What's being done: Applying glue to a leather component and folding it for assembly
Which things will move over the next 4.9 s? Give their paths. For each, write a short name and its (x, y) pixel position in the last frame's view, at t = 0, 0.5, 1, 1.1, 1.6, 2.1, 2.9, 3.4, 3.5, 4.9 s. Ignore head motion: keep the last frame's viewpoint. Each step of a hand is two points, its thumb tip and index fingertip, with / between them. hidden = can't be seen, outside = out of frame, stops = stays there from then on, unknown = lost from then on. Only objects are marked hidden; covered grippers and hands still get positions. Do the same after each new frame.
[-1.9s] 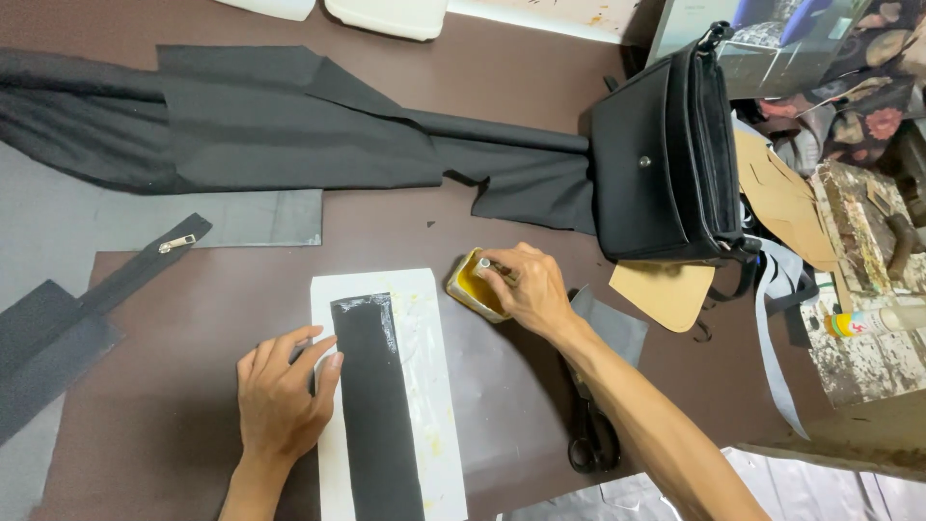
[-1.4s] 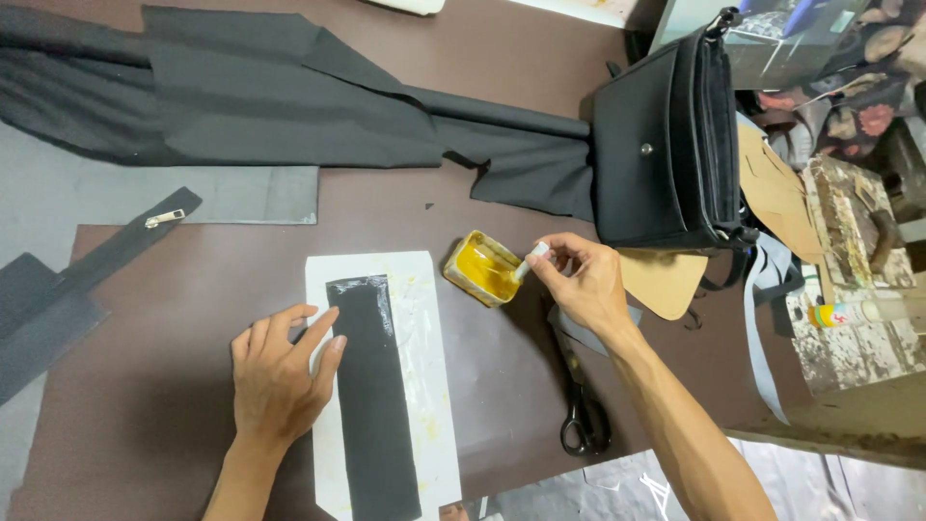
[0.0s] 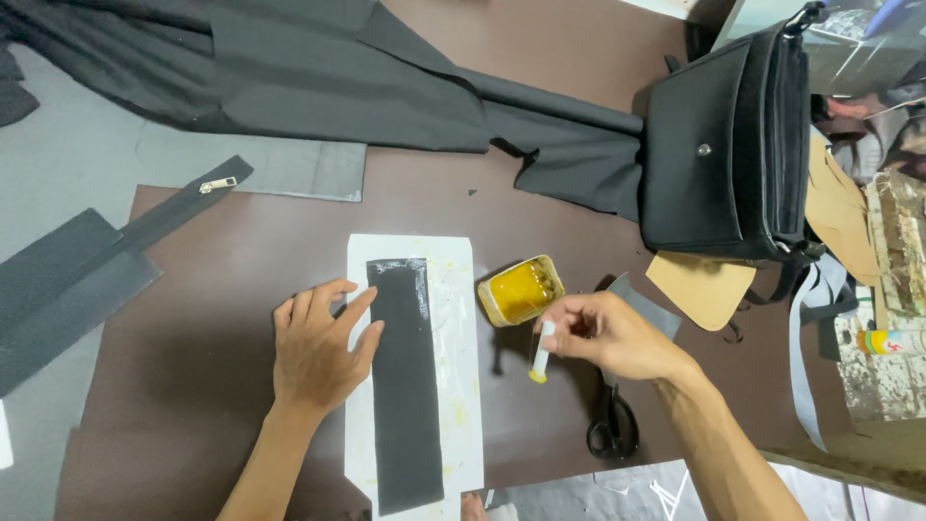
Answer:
small white glue brush: (543, 352) (514, 392) (518, 339) (497, 317) (426, 249) (424, 251) (409, 253) (404, 252) (403, 252) (431, 240)
small tub of yellow glue: (521, 291) (535, 251) stops
left hand: (377, 322)/(371, 297) (375, 323)/(370, 299) (378, 321)/(369, 297) (379, 320)/(370, 293) (377, 322)/(363, 288) (377, 319)/(363, 285) (377, 319)/(364, 280) (402, 336)/(384, 291) (401, 336)/(383, 291) (395, 309)/(391, 272)
right hand: (542, 344)/(540, 339) (510, 388)/(505, 381) (522, 333)/(516, 320) (503, 315)/(500, 298) (435, 259)/(432, 246) (431, 257)/(425, 246) (416, 258)/(411, 247) (414, 257)/(408, 246) (412, 257)/(406, 246) (435, 240)/(434, 232)

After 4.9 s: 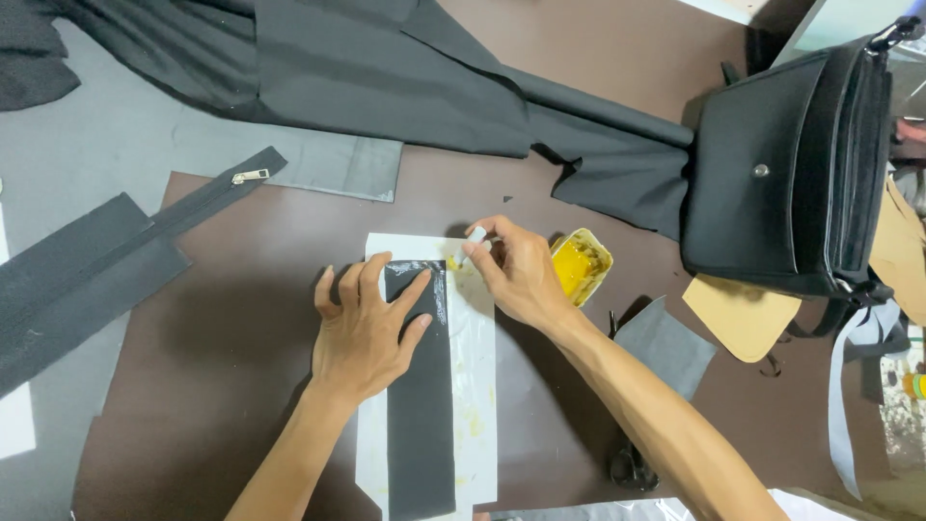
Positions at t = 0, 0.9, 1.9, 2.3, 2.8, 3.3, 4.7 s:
small white glue brush: (467, 247) (440, 240) (445, 259) (454, 240) (439, 267) (436, 249) (440, 261)
right hand: (471, 247)/(470, 239) (441, 253)/(437, 240) (445, 274)/(447, 268) (451, 245)/(444, 236) (436, 279)/(435, 275) (430, 251)/(430, 238) (431, 266)/(431, 261)

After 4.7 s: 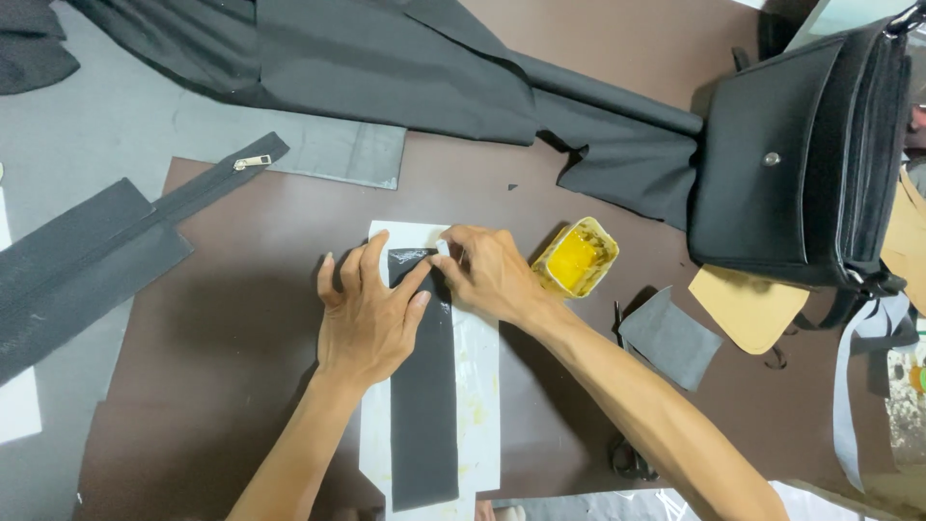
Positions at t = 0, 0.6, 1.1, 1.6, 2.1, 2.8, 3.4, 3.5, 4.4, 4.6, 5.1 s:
small white glue brush: (443, 250) (446, 253) (449, 260) (467, 269) (450, 296) (674, 237) (589, 265) (588, 264) (602, 316) (583, 353) (511, 320)
left hand: (424, 293)/(423, 266) (423, 292)/(423, 265) (423, 293)/(423, 266) (422, 292)/(425, 264) (423, 292)/(425, 263) (426, 300)/(429, 257) (435, 339)/(432, 333) (437, 341)/(432, 333) (433, 339)/(431, 330) (435, 340)/(434, 327) (464, 404)/(449, 347)
right hand: (434, 255)/(434, 250) (441, 262)/(446, 262) (443, 263)/(450, 266) (461, 276)/(469, 280) (445, 307)/(454, 309) (684, 236)/(698, 230) (587, 265)/(592, 264) (585, 264)/(592, 264) (603, 312)/(611, 303) (591, 341)/(592, 336) (525, 317)/(525, 317)

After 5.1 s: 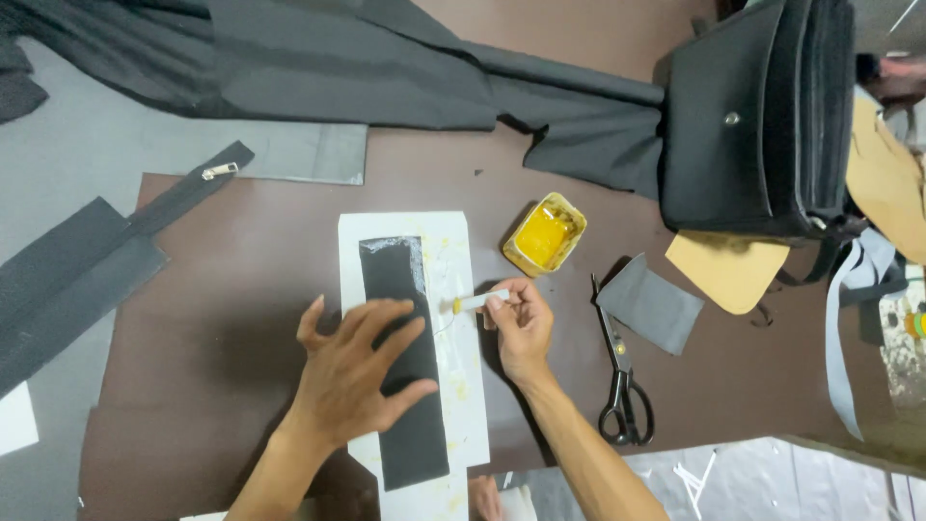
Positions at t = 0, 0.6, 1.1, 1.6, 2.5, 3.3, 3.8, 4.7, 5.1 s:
small white glue brush: (480, 301) (482, 305) (468, 306) (467, 302) (465, 305) (442, 288) (432, 292) (476, 301) (431, 281)
left hand: (436, 385)/(415, 331) (419, 483)/(421, 462) (418, 484)/(411, 483) (421, 488)/(415, 488) (433, 515)/(421, 467) (417, 342)/(403, 283) (417, 345)/(402, 283) (421, 357)/(400, 282) (422, 359)/(400, 282)
right hand: (493, 297)/(494, 297) (494, 301)/(496, 303) (478, 299)/(480, 312) (481, 296)/(479, 306) (478, 296)/(479, 309) (450, 289)/(450, 275) (436, 292)/(436, 279) (485, 289)/(476, 283) (433, 278)/(436, 265)

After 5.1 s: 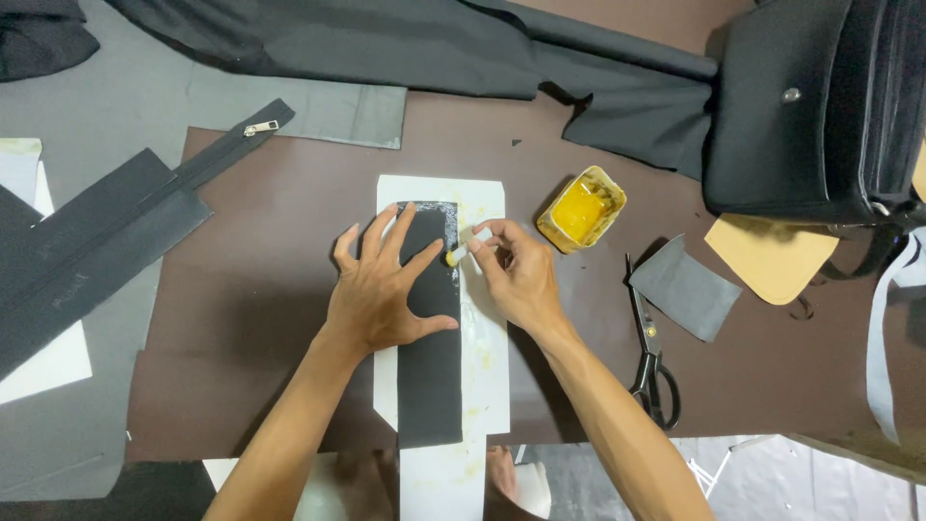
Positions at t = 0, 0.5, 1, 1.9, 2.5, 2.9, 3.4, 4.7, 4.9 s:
small white glue brush: (469, 247) (464, 263) (478, 309) (462, 255) (474, 295) (792, 218) (586, 210) (608, 346) (582, 336)
left hand: (455, 326)/(437, 247) (456, 325)/(439, 245) (457, 343)/(439, 246) (456, 345)/(439, 246) (456, 344)/(439, 247) (454, 341)/(436, 241) (445, 287)/(423, 239) (429, 491)/(414, 389) (415, 487)/(381, 450)
right hand: (471, 245)/(475, 232) (464, 264)/(469, 252) (479, 304)/(479, 298) (463, 252)/(469, 240) (475, 301)/(479, 292) (821, 226)/(811, 237) (584, 213)/(591, 202) (621, 330)/(604, 338) (594, 321)/(586, 328)

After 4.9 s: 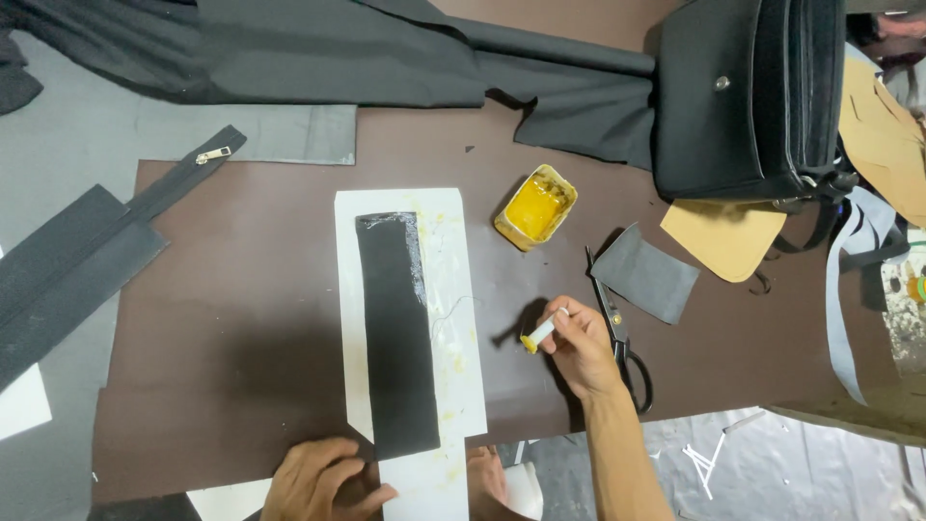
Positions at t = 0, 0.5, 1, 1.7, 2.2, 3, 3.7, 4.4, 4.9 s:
small white glue brush: (544, 330) (533, 325) (523, 319) (445, 274) (415, 261) (450, 277) (410, 257) (405, 248) (429, 252)
black rectangular leather strip: (398, 333) (397, 325) (392, 303) stops
white cardboard backing sheet: (414, 353) (412, 347) (410, 332) stops
left hand: (396, 498)/(358, 464) (392, 475)/(386, 508) (366, 425)/(366, 404) (400, 304)/(388, 262) (409, 317)/(391, 261) stops
right hand: (554, 314)/(548, 322) (541, 315)/(540, 317) (525, 332)/(526, 322) (442, 280)/(448, 257) (410, 265)/(413, 250) (444, 274)/(450, 267) (402, 265)/(410, 257) (398, 256)/(404, 243) (426, 259)/(431, 255)

